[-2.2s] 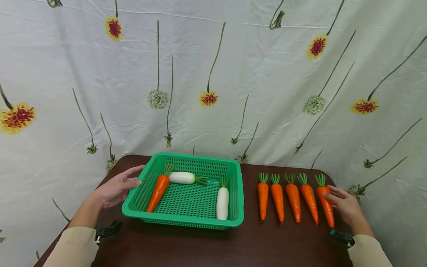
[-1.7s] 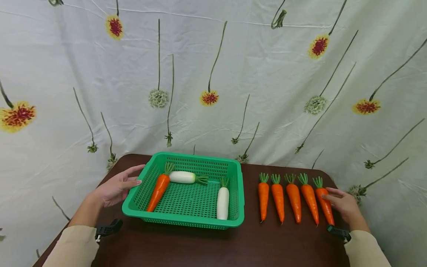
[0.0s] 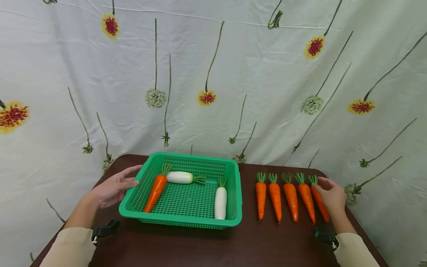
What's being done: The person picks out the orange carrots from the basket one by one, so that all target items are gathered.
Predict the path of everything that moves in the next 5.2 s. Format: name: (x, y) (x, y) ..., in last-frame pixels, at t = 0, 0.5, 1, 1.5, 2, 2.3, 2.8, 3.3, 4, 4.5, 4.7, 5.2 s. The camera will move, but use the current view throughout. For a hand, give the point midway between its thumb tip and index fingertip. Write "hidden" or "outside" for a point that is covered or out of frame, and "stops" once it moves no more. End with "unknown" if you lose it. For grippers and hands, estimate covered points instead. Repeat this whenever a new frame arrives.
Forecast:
right hand: (307, 181) (286, 176) (259, 178) (234, 182) (209, 187) (199, 187) (181, 182) (168, 177) (158, 178) (154, 182) (153, 182) (151, 178)

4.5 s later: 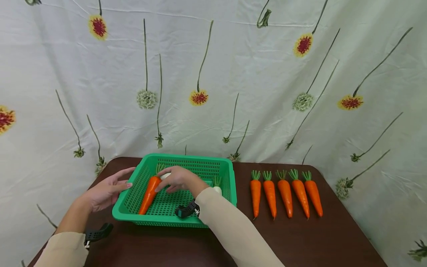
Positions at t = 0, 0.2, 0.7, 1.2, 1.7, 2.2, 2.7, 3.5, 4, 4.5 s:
orange carrot: (151, 192) (151, 192) (151, 192) (150, 193) (150, 193) (154, 191) (164, 190) (174, 187) (186, 182) (200, 180)
right hand: (148, 184) (147, 184) (144, 180) (143, 183) (144, 182) (146, 179) (153, 176) (162, 172) (175, 167) (191, 164)

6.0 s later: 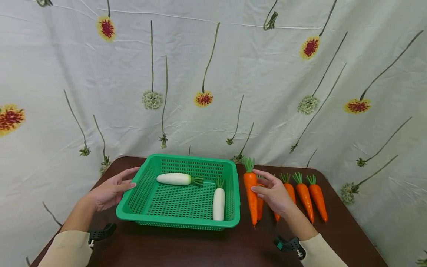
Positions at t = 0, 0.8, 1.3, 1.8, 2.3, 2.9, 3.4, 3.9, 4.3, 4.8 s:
orange carrot: (252, 195) (279, 204) (295, 206) (314, 204) (329, 204) (335, 207) (333, 204) (333, 202) (331, 200) (331, 199)
right hand: (244, 178) (269, 187) (286, 189) (305, 188) (321, 190) (324, 194) (323, 194) (322, 191) stops

